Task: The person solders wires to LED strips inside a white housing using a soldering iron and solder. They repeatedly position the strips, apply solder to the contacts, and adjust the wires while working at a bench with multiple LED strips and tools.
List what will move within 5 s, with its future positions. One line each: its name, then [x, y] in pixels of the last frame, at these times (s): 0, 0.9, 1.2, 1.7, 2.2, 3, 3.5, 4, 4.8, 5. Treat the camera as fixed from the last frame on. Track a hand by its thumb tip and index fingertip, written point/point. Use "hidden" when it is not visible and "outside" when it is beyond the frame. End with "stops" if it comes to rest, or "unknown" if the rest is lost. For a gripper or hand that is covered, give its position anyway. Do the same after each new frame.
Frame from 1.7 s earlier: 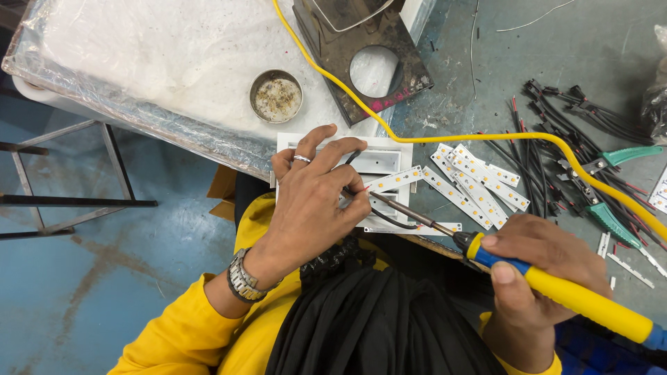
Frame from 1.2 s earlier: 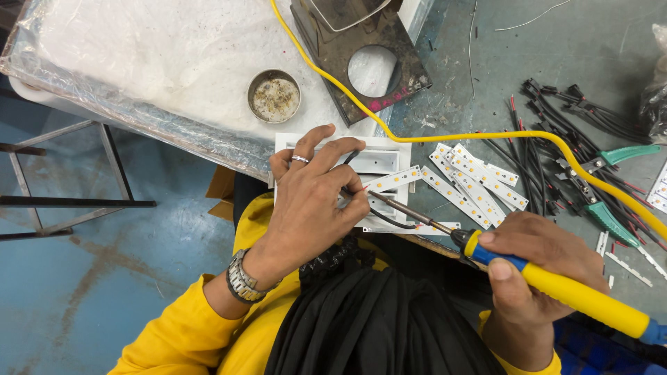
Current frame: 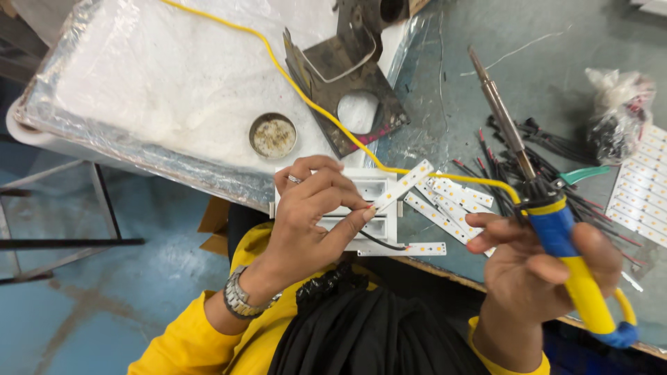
yellow and blue soldering iron: [548, 217] [511, 173] [516, 119] [455, 169] [442, 195] [437, 192] [435, 194] [433, 194] [423, 193] [424, 193]
white LED strip: [401, 187] [423, 191] [409, 204] [376, 213] [365, 223] [363, 222] [363, 222] [361, 224] stops
black cable with red lead: [339, 215] hidden hidden [356, 182] [337, 206] [342, 201] [341, 204] [346, 209] [343, 207] [346, 200]
left hand: [367, 215]/[358, 211] [409, 191]/[403, 184] [401, 199]/[399, 192] [367, 223]/[365, 217] [349, 233]/[347, 231] [350, 234]/[347, 211] [353, 231]/[349, 224] [350, 238]/[338, 225] [346, 234]/[339, 223] [342, 237]/[344, 210]
right hand: [553, 283]/[583, 229] [431, 204]/[492, 190] [447, 172]/[513, 142] [404, 215]/[444, 188] [389, 230]/[426, 218] [396, 226]/[421, 218] [395, 226]/[419, 218] [393, 227]/[417, 220] [388, 226]/[409, 218] [388, 225]/[410, 217]

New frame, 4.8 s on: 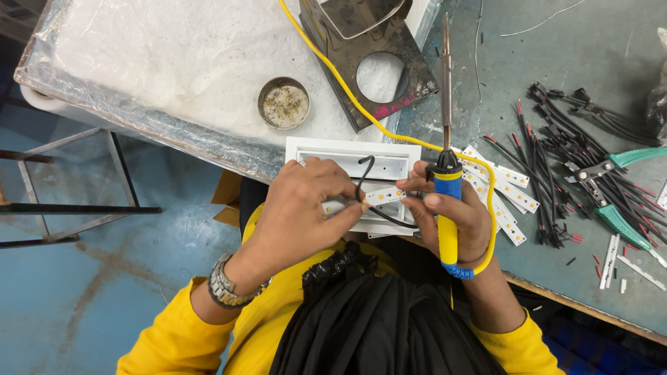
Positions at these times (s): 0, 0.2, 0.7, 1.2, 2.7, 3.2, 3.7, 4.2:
yellow and blue soldering iron: [447, 169] [448, 169] [451, 168] [455, 166] [432, 168] [426, 139] [423, 143] [422, 148]
white LED strip: [374, 198] [375, 197] [377, 198] [379, 196] [375, 201] [379, 185] stops
black cable with red lead: [362, 179] [365, 172] [355, 175] [363, 164] [357, 163] stops
left hand: [363, 207]/[357, 196] [359, 210]/[362, 183] [361, 207]/[358, 200] [364, 202]/[355, 201] [358, 196]/[351, 195] [363, 193]/[354, 192] [362, 196]/[353, 195] [356, 191]/[348, 192]
right hand: [406, 201]/[430, 194] [406, 200]/[432, 194] [408, 201]/[433, 194] [411, 201]/[437, 193] [393, 216]/[419, 190] [402, 182]/[414, 161] [397, 185]/[412, 167] [394, 185]/[410, 168]

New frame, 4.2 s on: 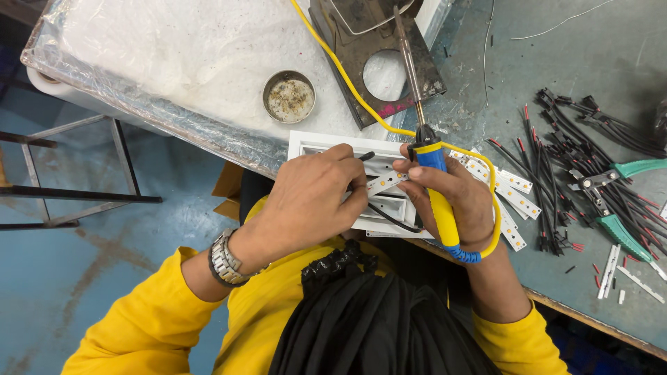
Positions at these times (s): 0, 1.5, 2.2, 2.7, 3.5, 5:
yellow and blue soldering iron: [428, 149] [549, 249] [506, 218] [511, 203] [490, 236] [484, 241]
white LED strip: [379, 185] [374, 184] [378, 182] [377, 181] [364, 181] [360, 181]
black cable with red lead: [363, 159] [350, 163] [354, 160] [354, 159] [340, 157] [333, 156]
left hand: [361, 189]/[352, 189] [353, 188]/[342, 190] [354, 189]/[345, 190] [356, 185]/[344, 187] [343, 186]/[334, 186] [339, 186]/[328, 186]
right hand: [399, 185]/[416, 168] [583, 268]/[570, 247] [518, 217]/[505, 209] [524, 204]/[505, 193] [482, 234]/[475, 214] [469, 240]/[465, 221]

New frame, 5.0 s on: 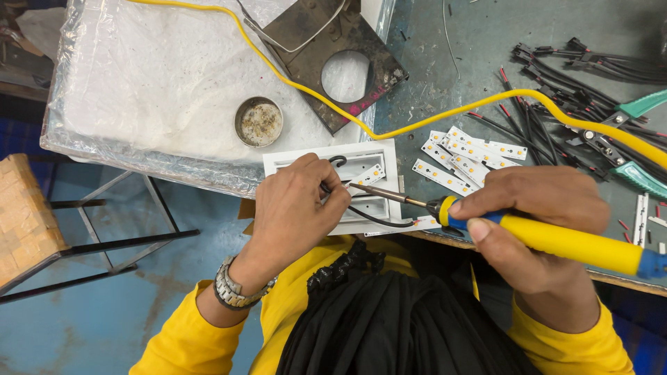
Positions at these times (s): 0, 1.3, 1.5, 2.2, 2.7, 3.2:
yellow and blue soldering iron: [490, 220] [494, 233] [500, 235] [490, 234] [500, 233] [568, 135]
black cable with red lead: [330, 164] [321, 169] [325, 171] [330, 171] [330, 170] [343, 170]
left hand: [342, 191]/[332, 194] [333, 198]/[321, 200] [337, 196]/[326, 199] [341, 199]/[330, 202] [341, 199]/[330, 202] [355, 194]/[346, 198]
right hand: [473, 223]/[467, 203] [475, 234]/[471, 217] [482, 236]/[476, 219] [466, 233]/[464, 220] [480, 233]/[475, 216] [570, 124]/[561, 119]

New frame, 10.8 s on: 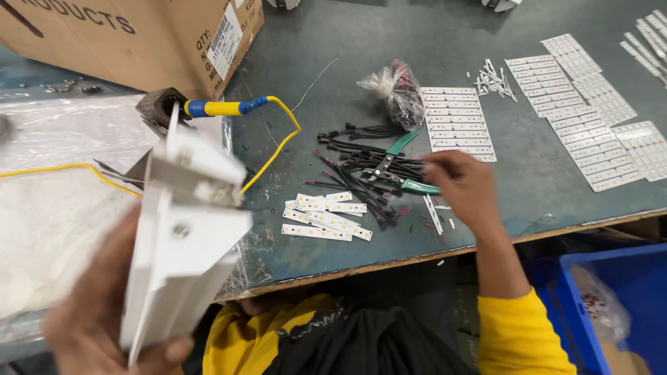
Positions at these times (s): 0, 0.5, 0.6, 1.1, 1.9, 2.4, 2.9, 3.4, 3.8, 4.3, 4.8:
white light housing: [182, 240] [205, 298] [209, 290] [200, 273] [155, 265] [189, 234] [227, 230] [223, 238] [215, 255] [217, 256] [243, 247]
black cable with red lead: hidden hidden hidden [359, 187] [300, 229] [355, 261] [326, 280] [315, 287] [314, 300] [313, 300] [322, 286]
left hand: [176, 309]/[119, 201] [155, 341]/[214, 265] [160, 340]/[225, 261] [127, 332]/[215, 246] [84, 344]/[176, 233] [137, 300]/[222, 203] [183, 289]/[258, 207] [182, 310]/[252, 215] [171, 320]/[255, 222] [169, 339]/[253, 222] [212, 311]/[266, 219]
right hand: [429, 168]/[429, 159] [378, 196]/[383, 191] [381, 190]/[387, 186] [363, 200]/[365, 191] [310, 233]/[310, 223] [361, 266]/[359, 253] [343, 285]/[342, 272] [333, 294]/[331, 282] [332, 306]/[331, 290] [333, 305]/[332, 289] [342, 296]/[338, 280]

